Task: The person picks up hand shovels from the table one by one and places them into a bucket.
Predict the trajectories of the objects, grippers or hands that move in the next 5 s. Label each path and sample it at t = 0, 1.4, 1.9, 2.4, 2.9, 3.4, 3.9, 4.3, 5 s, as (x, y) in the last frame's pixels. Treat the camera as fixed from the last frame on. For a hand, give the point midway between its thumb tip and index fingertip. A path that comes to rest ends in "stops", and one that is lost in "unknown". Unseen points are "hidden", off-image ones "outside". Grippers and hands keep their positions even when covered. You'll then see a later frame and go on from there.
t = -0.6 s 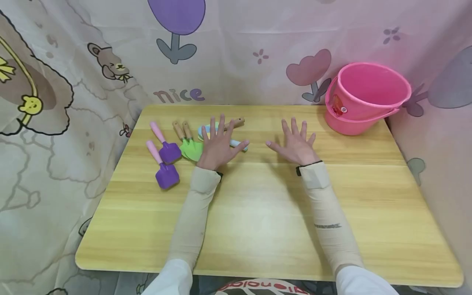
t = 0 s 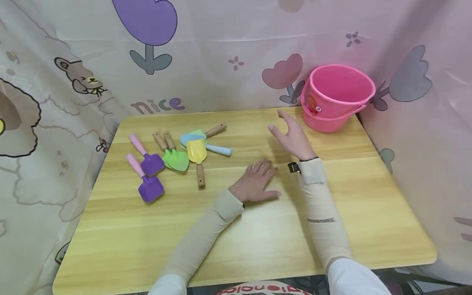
pink plastic bucket: (336, 98) hidden hidden (330, 102) (321, 106) (305, 111) (290, 116) (280, 119) (277, 120)

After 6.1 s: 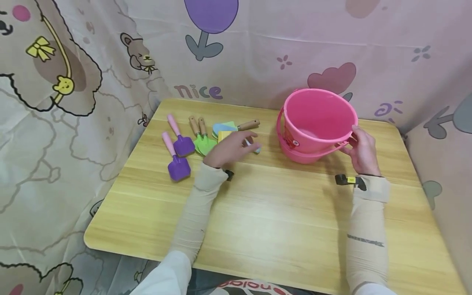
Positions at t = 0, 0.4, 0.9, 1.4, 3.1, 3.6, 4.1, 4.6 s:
purple shovel with pink handle: (176, 159) (176, 159) (176, 159) (177, 161) (182, 167) (186, 162) (191, 153) (196, 144)
left hand: (257, 141) (203, 121) (158, 125) (156, 128) (152, 142) (153, 139) (154, 134) (158, 129)

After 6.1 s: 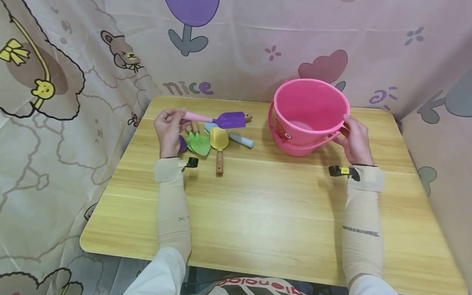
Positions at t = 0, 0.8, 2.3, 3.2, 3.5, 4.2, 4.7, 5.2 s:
purple shovel with pink handle: (217, 120) (231, 114) (270, 103) (285, 111) (289, 114) (289, 116) (283, 108) (282, 107)
left hand: (176, 108) (190, 99) (235, 81) (261, 85) (271, 89) (283, 97) (285, 101) (285, 102)

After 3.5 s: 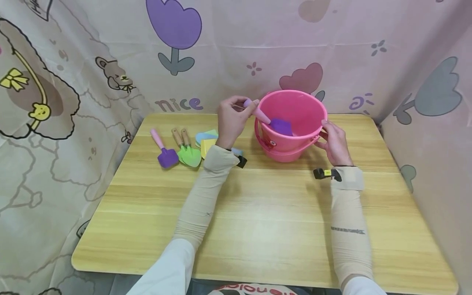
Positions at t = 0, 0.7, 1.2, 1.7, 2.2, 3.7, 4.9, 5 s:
left hand: (250, 100) (263, 106) (266, 110) (266, 111) (265, 111) (203, 127) (176, 136) (175, 135)

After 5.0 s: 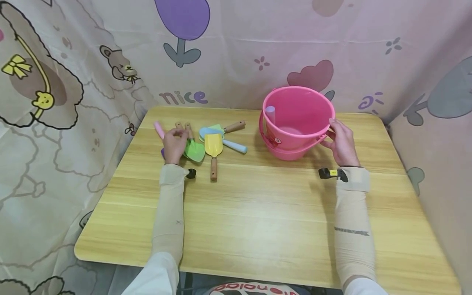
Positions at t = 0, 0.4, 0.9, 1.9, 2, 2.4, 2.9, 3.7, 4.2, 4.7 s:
green trowel with wooden handle: (193, 144) (192, 143) (191, 142) (192, 139) (192, 138) (185, 136) (184, 137) (185, 144) stops
left hand: (179, 130) (180, 128) (182, 127) (187, 128) (187, 128) (181, 126) (174, 120) (176, 121) (173, 122) (169, 122)

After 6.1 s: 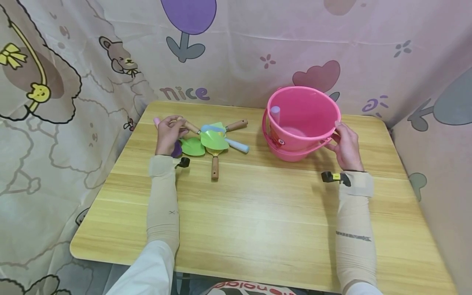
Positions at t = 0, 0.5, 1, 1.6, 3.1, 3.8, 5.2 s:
green trowel with wooden handle: (206, 135) (209, 129) (216, 123) (223, 113) (259, 96) (271, 98) (283, 119)
left hand: (176, 118) (178, 113) (182, 109) (187, 103) (224, 77) (245, 76) (276, 98)

